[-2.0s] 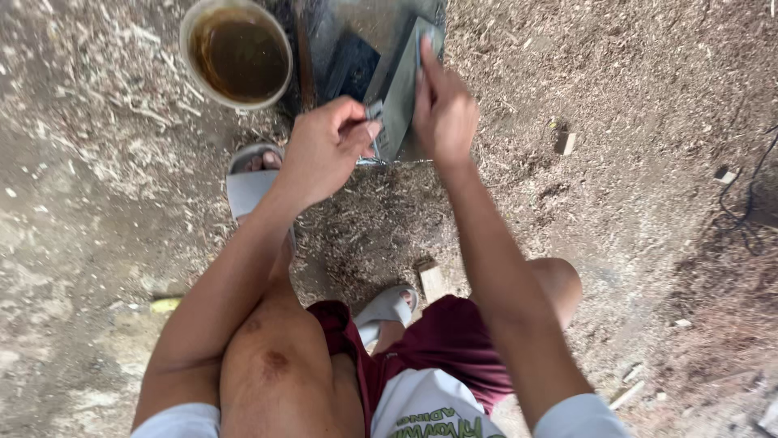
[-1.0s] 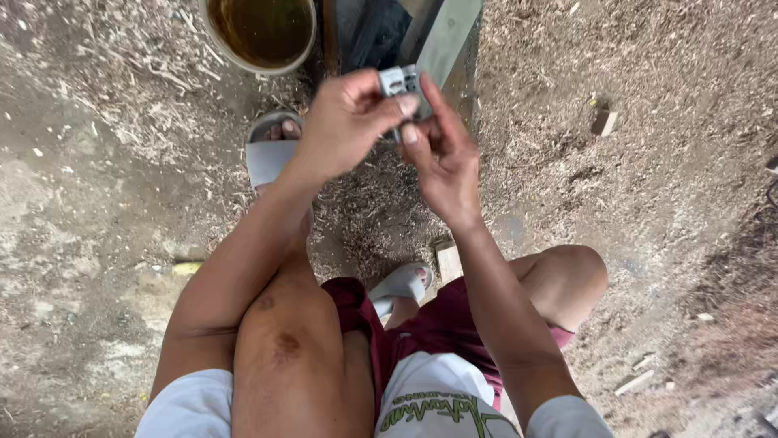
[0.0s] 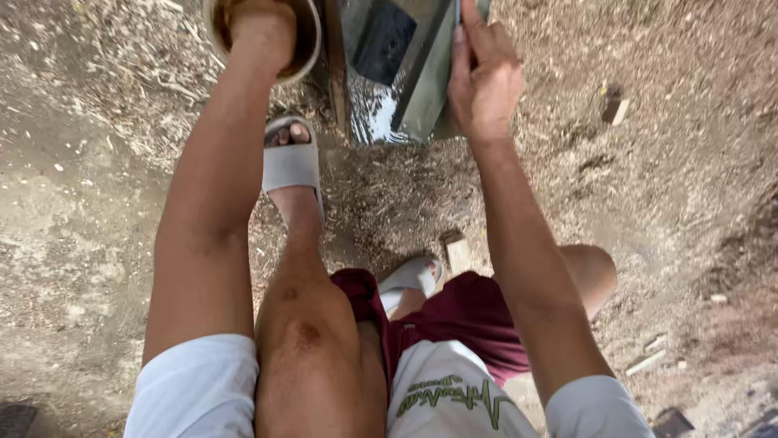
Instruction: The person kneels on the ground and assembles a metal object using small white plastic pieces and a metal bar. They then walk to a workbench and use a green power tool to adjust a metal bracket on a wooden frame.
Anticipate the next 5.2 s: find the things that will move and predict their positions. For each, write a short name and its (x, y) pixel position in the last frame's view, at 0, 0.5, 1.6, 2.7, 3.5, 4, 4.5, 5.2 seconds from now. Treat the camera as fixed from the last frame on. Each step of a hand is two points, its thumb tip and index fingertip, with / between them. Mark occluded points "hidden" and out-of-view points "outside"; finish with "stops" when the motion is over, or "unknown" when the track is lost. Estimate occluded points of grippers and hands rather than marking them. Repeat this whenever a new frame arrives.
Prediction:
slotted metal planer blade: (360, 69) (464, 65) (399, 124) (397, 145) (396, 131) (398, 119) (382, 121) (414, 144)
slotted metal planer blade: (458, 15) hidden hidden (422, 149) (432, 117) (425, 114) (432, 170) (471, 122)
left hand: (272, 52)/(271, 42) (477, 87)/(446, 83) (412, 136)/(390, 126) (404, 146)/(384, 133) (407, 138)/(385, 124) (403, 137)/(382, 125) (402, 134)/(383, 131) (438, 150)/(427, 147)
right hand: (458, 45)/(460, 15) (449, 99)/(446, 81) (465, 52)/(465, 52) (434, 146)/(428, 123) (440, 133)/(433, 106) (432, 135)/(426, 107) (448, 196)/(446, 172) (464, 131)/(456, 138)

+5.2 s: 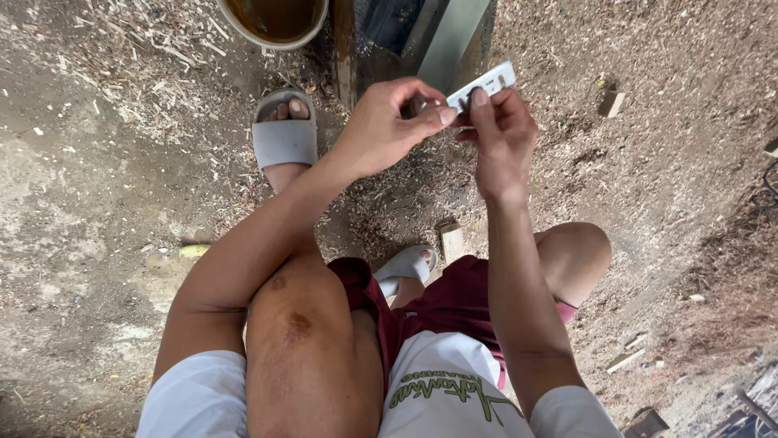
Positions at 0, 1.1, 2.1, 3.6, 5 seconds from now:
slotted metal planer blade: (424, 107) (381, 54) (399, 39) (406, 91) (378, 51)
slotted metal planer blade: (481, 89) hidden hidden (459, 46) (471, 57)
left hand: (449, 112)/(437, 112) (386, 45)/(387, 29) (424, 44)/(426, 23) (416, 98)/(392, 98) (363, 34)/(384, 46)
right hand: (474, 98)/(465, 106) (463, 51)/(472, 25) (479, 22)/outside (463, 48)/(477, 16) (471, 44)/(482, 17)

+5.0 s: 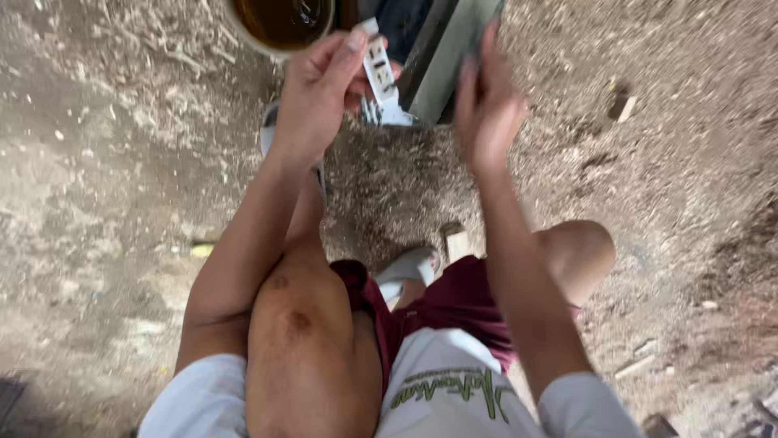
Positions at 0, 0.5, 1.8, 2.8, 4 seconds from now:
slotted metal planer blade: (378, 63) (407, 92) (64, 55) hidden hidden
long grey-green sharpening stone: (447, 58) (447, 58) (304, 14) (312, 7) (312, 7)
wet grey rectangular sheet: (416, 49) (416, 49) (416, 49) outside outside
dark blue rectangular block: (404, 24) (404, 24) (404, 24) (404, 24) outside
left hand: (362, 48)/(385, 58) (408, 86)/(415, 88) (36, 46)/(27, 33) outside outside
right hand: (472, 53)/(483, 27) (413, 123)/(451, 78) (344, 93)/outside (502, 115)/(449, 123) (492, 91)/(464, 91)

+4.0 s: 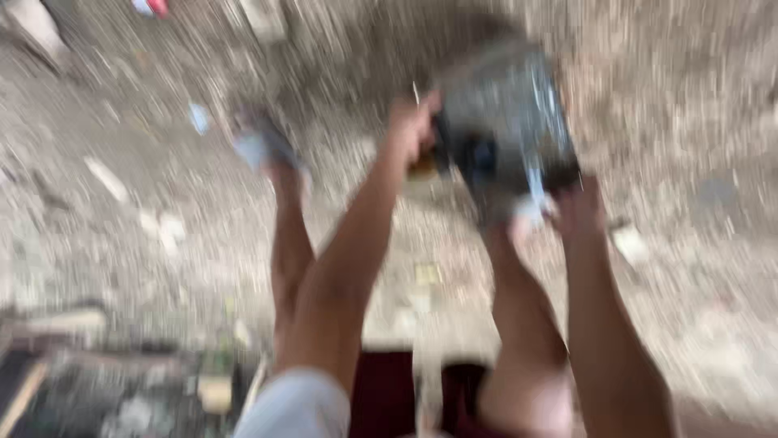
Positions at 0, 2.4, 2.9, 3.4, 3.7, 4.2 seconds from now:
long grey-green sharpening stone: (436, 181) (436, 181) (449, 204) (493, 246) (508, 244) (432, 178)
wet grey rectangular sheet: (504, 122) hidden hidden hidden hidden (79, 43)
dark blue rectangular block: (478, 156) hidden hidden hidden hidden (31, 45)
right hand: (590, 165)/(569, 162) (345, 243)/(351, 246) (416, 211)/(446, 205) (496, 286)/(510, 293) (507, 277)/(518, 289) (436, 199)/(450, 203)

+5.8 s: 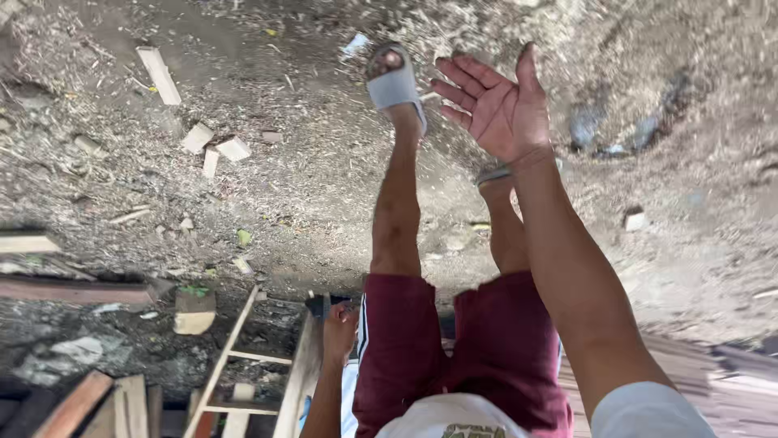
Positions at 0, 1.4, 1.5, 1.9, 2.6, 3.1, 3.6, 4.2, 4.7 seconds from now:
left hand: (359, 314)/(352, 310) (398, 303)/(395, 310) (388, 305)/(390, 307) (383, 315)/(376, 313) (582, 437)/(572, 413) outside unknown

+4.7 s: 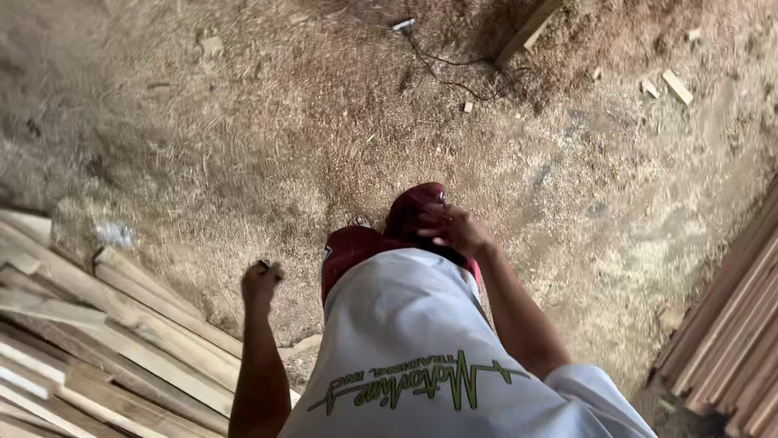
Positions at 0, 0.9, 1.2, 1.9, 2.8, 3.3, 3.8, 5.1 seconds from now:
left hand: (278, 255)/(276, 258) (352, 28)/(346, 40) outside/(298, 8) outside outside outside outside outside
right hand: (445, 203)/(429, 204) (440, 43)/(454, 60) (418, 12)/(448, 12) (418, 39)/(420, 41) (410, 11)/(419, 30) (408, 19)/(420, 25) outside (448, 52)/(450, 64)

